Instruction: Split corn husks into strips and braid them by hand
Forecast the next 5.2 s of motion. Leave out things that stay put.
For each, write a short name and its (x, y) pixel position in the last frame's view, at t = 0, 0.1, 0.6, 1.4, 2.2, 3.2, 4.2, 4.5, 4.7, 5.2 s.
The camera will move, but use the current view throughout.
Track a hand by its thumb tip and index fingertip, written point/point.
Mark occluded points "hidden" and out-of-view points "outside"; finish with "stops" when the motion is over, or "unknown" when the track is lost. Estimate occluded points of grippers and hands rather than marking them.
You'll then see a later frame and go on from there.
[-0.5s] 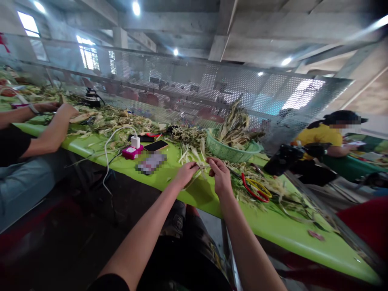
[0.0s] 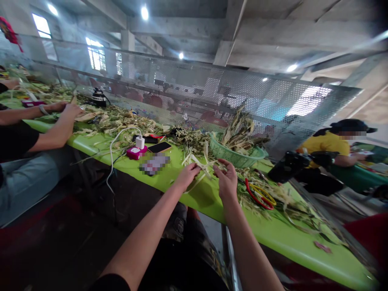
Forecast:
left hand: (202, 168)/(203, 171) (200, 167)/(201, 169) (202, 168)/(202, 171) (207, 173)/(210, 175) unknown
right hand: (214, 166)/(217, 161) (212, 166)/(214, 163) (206, 167)/(206, 173) (209, 167)/(210, 170) (207, 169)/(206, 169) (206, 168)/(206, 171) (207, 168)/(207, 170) (211, 166)/(209, 168) (205, 169)/(204, 169) (207, 169)/(206, 170)

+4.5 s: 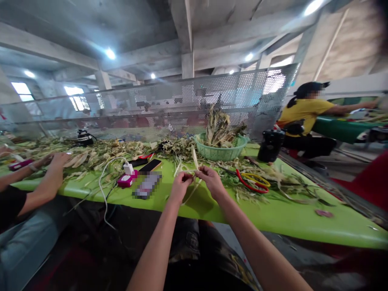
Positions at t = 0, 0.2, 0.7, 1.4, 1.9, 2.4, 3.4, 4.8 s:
corn husk braid with loose strips: (195, 175) (192, 174) (191, 173) (194, 174) (195, 175) (195, 174) (189, 171) (186, 175)
left hand: (193, 178)/(192, 177) (192, 175)/(193, 171) (191, 173)/(191, 177) (195, 176)/(197, 175) (197, 178)/(198, 180) (198, 181)/(200, 183) (187, 173)/(186, 171) (185, 172)/(183, 172)
right hand: (196, 171)/(196, 173) (192, 175)/(192, 175) (194, 174)/(194, 176) (195, 172)/(196, 175) (198, 170)/(200, 174) (196, 173)/(196, 175) (201, 167)/(202, 167) (189, 181)/(185, 178)

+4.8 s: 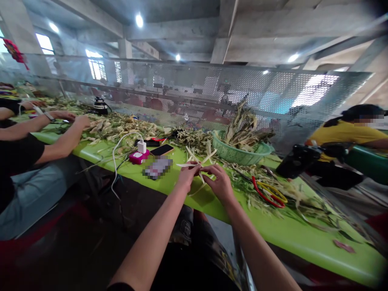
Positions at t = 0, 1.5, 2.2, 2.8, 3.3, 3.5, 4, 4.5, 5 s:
corn husk braid with loose strips: (201, 167) (207, 170) (201, 169) (206, 168) (206, 170) stops
left hand: (201, 164)/(198, 164) (212, 171)/(207, 170) (201, 169)/(203, 167) (208, 170)/(208, 171) (206, 169)/(208, 172) (205, 170)/(208, 173) (208, 175)/(209, 180) (212, 175)/(210, 174) (213, 173)/(204, 175)
right hand: (204, 175)/(200, 171) (211, 168)/(212, 171) (207, 171)/(209, 169) (213, 167)/(209, 164) (210, 168)/(210, 168) (210, 168)/(210, 169) (207, 171)/(208, 168) (212, 168)/(215, 170) (211, 168)/(214, 169)

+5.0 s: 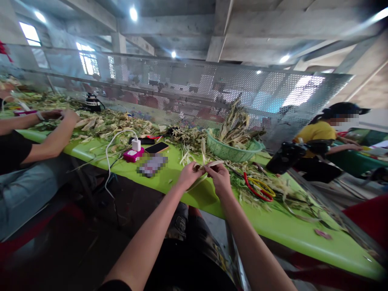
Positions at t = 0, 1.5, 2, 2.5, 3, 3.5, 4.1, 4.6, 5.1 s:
left hand: (207, 169)/(199, 171) (201, 168)/(196, 171) (197, 164)/(198, 169) (200, 165)/(199, 169) (203, 167)/(201, 170) (201, 167)/(198, 170) (203, 170)/(201, 172) (201, 167)/(198, 162) (204, 170)/(199, 163)
right hand: (205, 165)/(208, 166) (205, 168)/(204, 169) (205, 167)/(205, 169) (205, 167)/(205, 169) (205, 165)/(205, 168) (206, 166)/(203, 165) (204, 167)/(203, 165) (203, 166)/(210, 157) (201, 168)/(200, 168)

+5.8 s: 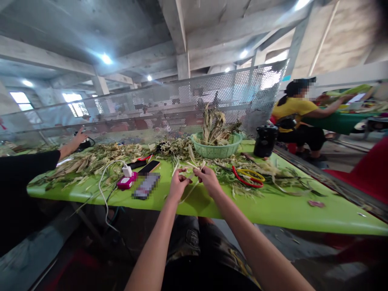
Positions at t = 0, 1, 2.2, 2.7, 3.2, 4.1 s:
left hand: (191, 179)/(186, 171) (182, 172)/(186, 172) (187, 177)/(191, 173) (189, 175)/(191, 180) (186, 172)/(188, 175) (186, 171)/(187, 176)
right hand: (193, 169)/(196, 173) (188, 175)/(192, 179) (189, 171)/(190, 176) (192, 170)/(194, 174) (192, 169)/(193, 176) (185, 178)/(190, 183)

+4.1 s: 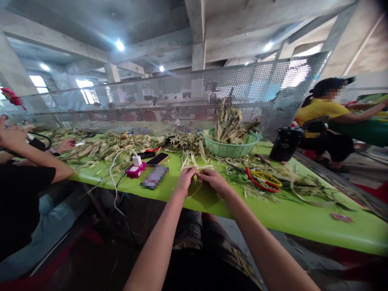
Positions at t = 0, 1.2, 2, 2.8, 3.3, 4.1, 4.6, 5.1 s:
corn husk braid with loose strips: (197, 171) (203, 172) (206, 173) (199, 171) (200, 170) (195, 169) (196, 171) (199, 171)
left hand: (197, 167)/(197, 171) (201, 168)/(199, 173) (209, 178)/(208, 180) (199, 167)/(197, 173) (198, 167)/(196, 172) (194, 165)/(194, 171) (201, 173)/(203, 173) (207, 176)/(207, 176)
right hand: (197, 173)/(201, 179) (206, 165)/(207, 172) (206, 167)/(207, 170) (202, 169)/(203, 173) (204, 166)/(205, 170) (200, 168)/(202, 175) (198, 170)/(198, 168) (200, 170)/(201, 172)

